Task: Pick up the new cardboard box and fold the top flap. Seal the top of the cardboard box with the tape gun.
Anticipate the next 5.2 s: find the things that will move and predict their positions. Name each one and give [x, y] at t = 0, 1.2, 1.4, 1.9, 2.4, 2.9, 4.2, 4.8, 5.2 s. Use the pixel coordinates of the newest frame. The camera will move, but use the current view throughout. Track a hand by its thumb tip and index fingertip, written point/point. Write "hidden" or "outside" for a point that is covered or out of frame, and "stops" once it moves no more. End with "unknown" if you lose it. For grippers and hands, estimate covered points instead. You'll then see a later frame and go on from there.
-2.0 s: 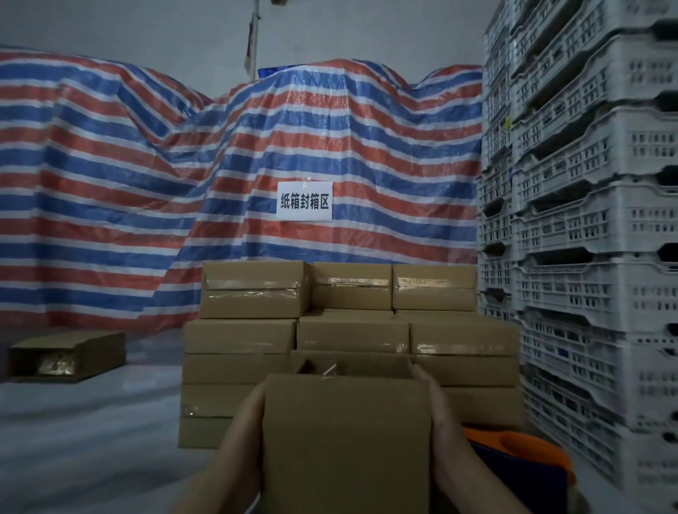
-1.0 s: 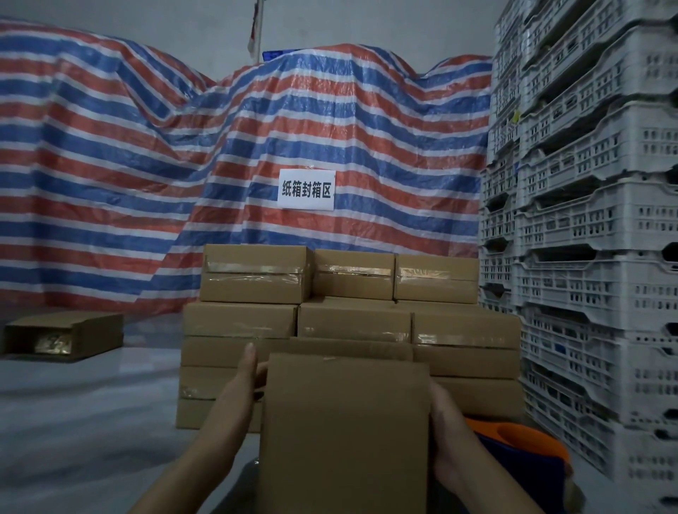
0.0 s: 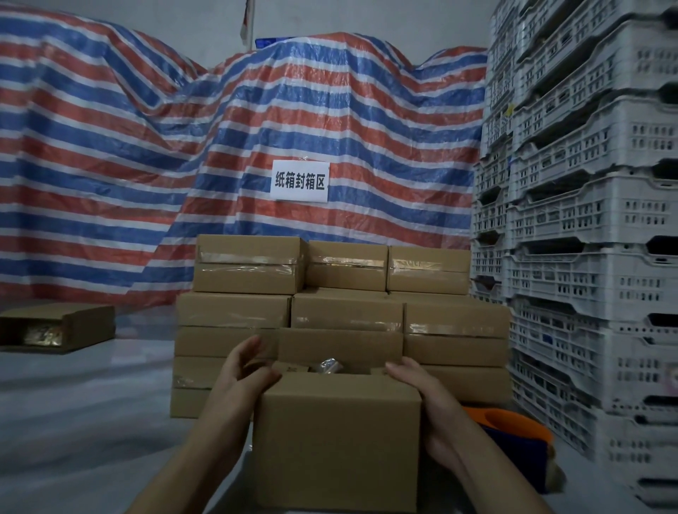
orange and blue tape gun: [506, 443] [506, 443] [506, 443] [479, 437] [482, 394] [361, 319] [339, 325] [364, 330] [365, 340]
left hand: [278, 367]/[270, 336] [357, 363]/[365, 351] [358, 372]/[361, 370] [350, 362]/[357, 368] [336, 360]/[332, 349] [295, 335]/[310, 332] [290, 312]/[292, 328] [271, 328]/[272, 335] [250, 344]/[249, 359]
right hand: [383, 363]/[389, 348] [388, 359]/[374, 363] [388, 355]/[374, 368] [444, 405]/[476, 419] [470, 347]/[492, 392] [346, 266]/[346, 291] [321, 271]/[321, 303] [334, 284]/[347, 306] [329, 290]/[350, 320]

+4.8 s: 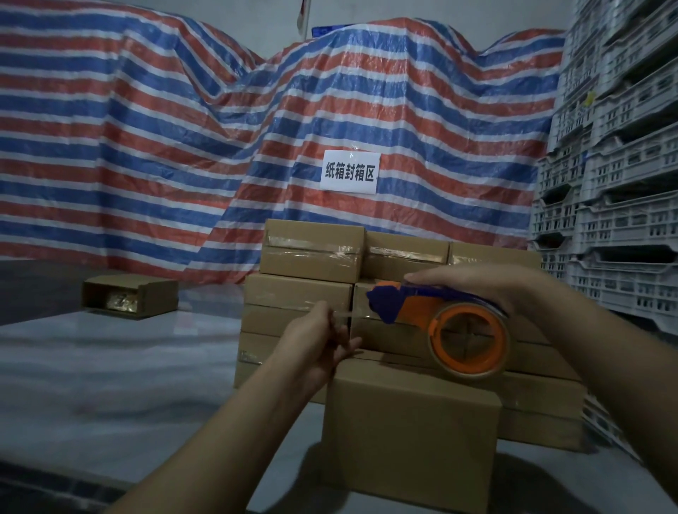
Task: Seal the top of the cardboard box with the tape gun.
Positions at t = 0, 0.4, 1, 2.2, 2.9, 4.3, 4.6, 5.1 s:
orange and blue tape gun: [443, 325] [445, 337] [433, 344] [481, 331] [501, 361] [655, 356] [582, 388] [558, 447]
left hand: [338, 314]/[340, 321] [317, 328]/[317, 342] [320, 361]/[315, 385] [351, 349]/[349, 367] [432, 400]/[411, 360] [518, 424]/[470, 393] stops
right hand: [404, 277]/[411, 300] [398, 282]/[415, 314] [378, 298]/[403, 318] [423, 302]/[432, 304] [434, 318]/[464, 344] [546, 317]/[603, 335] [501, 366]/[538, 353] [512, 418]/[560, 439]

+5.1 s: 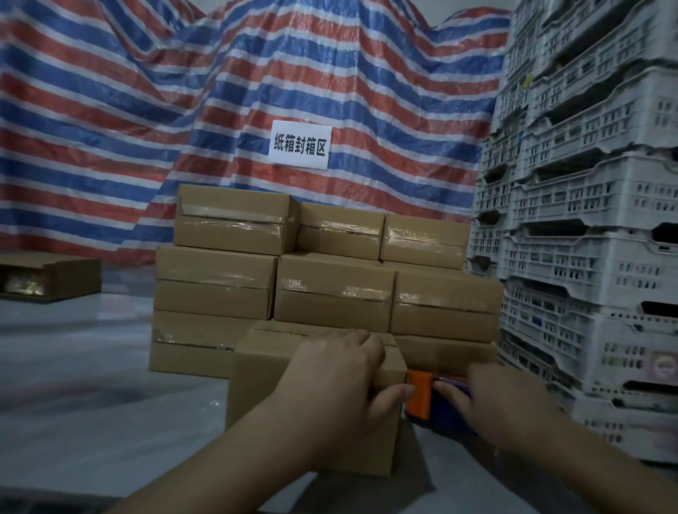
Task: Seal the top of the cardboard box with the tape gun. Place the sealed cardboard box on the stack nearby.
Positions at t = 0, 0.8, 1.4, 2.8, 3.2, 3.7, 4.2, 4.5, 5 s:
brown cardboard box: [316, 399] [315, 399] [320, 400] [369, 196] [347, 228] [340, 235] stops
orange and blue tape gun: [461, 403] [448, 396] stops
left hand: [418, 382]/[383, 355] [417, 384]/[387, 348] [351, 281]/[337, 247] [320, 134]/[317, 160] [308, 174]/[307, 192] [310, 180]/[301, 194] [260, 171]/[260, 170] [141, 257]/[142, 279] [38, 299]/[38, 301]
right hand: [428, 380]/[469, 396] [366, 277]/[350, 274] [379, 331]/[376, 306] [422, 159]/[414, 190] [398, 179]/[375, 211] [377, 201]/[384, 223] [366, 193]/[362, 190] [204, 278]/[197, 291] [60, 295]/[65, 302]

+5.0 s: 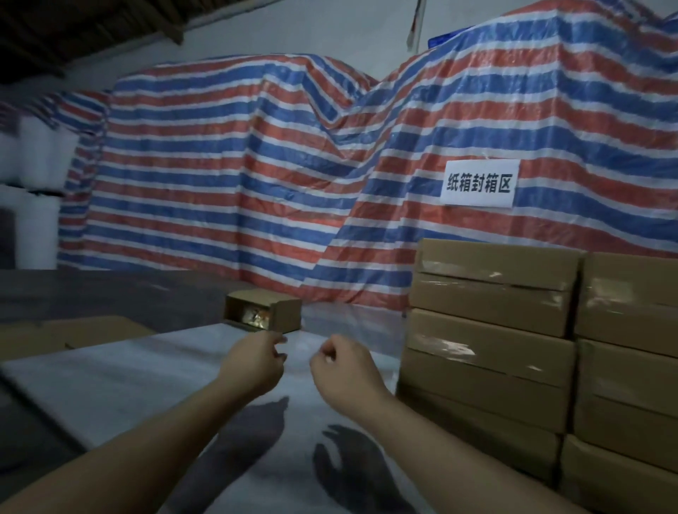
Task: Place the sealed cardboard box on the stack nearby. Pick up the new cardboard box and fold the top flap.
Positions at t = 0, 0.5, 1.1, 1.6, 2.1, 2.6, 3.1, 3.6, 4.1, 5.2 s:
brown cardboard box: [263, 312] [257, 311] [251, 312] [263, 306] [409, 342] outside outside outside outside outside
left hand: [287, 348]/[285, 348] [234, 325]/[231, 337] [229, 329]/[228, 333] [205, 265]/[203, 270] [331, 188]/[372, 247] [603, 390]/[654, 436] [575, 409]/[633, 436] [629, 441]/[612, 429] outside [620, 428]/outside
right hand: [313, 351]/[316, 359] [267, 314]/[280, 307] [267, 308]/[266, 308] [298, 265]/[296, 268] [533, 263]/[526, 268] outside outside outside outside outside

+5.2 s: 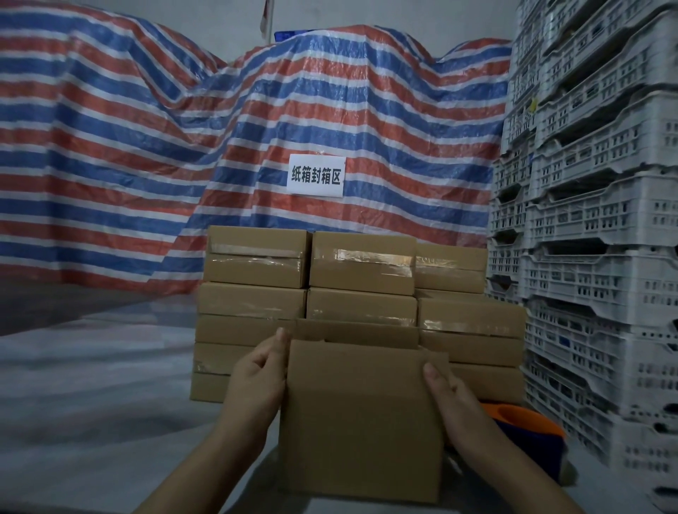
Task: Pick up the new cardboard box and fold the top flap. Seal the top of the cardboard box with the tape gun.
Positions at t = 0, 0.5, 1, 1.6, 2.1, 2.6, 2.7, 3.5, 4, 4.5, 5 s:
orange and blue tape gun: [519, 438] [519, 438] [519, 438] [519, 438] [519, 438] [499, 434] [498, 435] [393, 318] [387, 319] [391, 324] [391, 332]
brown cardboard box: [363, 418] [362, 418] [361, 427] [362, 426] [361, 426] [360, 429] [359, 429] [363, 434] [365, 436] [365, 432] [368, 428]
left hand: [281, 328]/[315, 350] [309, 347]/[320, 356] [309, 358]/[283, 325] [303, 359]/[321, 357] [392, 379]/[388, 350] [388, 375]/[380, 366] [388, 363]/[382, 359] [308, 291]/[343, 331] [327, 300]/[340, 324] [319, 326]/[324, 327] [290, 327]/[295, 335]
right hand: [426, 363]/[413, 361] [414, 355]/[405, 359] [406, 373]/[413, 350] [407, 373]/[392, 367] [406, 368]/[392, 362] [475, 434]/[497, 438] [467, 424]/[496, 434] [371, 270]/[379, 299] [372, 271]/[381, 306] [366, 278]/[379, 306] [357, 289]/[378, 323]

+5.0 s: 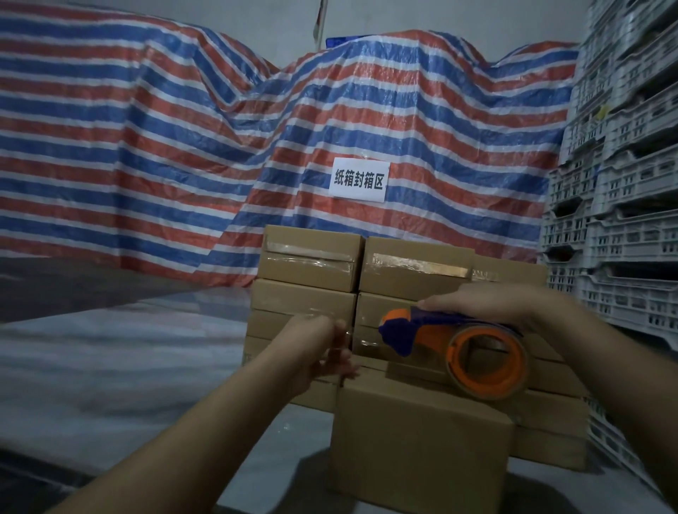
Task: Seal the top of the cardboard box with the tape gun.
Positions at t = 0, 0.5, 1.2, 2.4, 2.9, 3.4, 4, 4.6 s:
orange and blue tape gun: [458, 348] [437, 356] [434, 358] [511, 371] [576, 398] [583, 410] [591, 460] [565, 466]
left hand: [343, 331]/[347, 339] [323, 365]/[326, 371] [322, 352]/[327, 351] [444, 423]/[406, 372] [441, 417]/[403, 381] [522, 449]/[475, 379] [522, 452]/[481, 391] [523, 450]/[484, 387]
right hand: [413, 298]/[434, 336] [386, 309]/[413, 334] [385, 317]/[402, 334] [444, 331]/[482, 350] [502, 345]/[538, 373] [508, 350]/[534, 380] [520, 414]/[562, 406] [524, 434]/[582, 475]

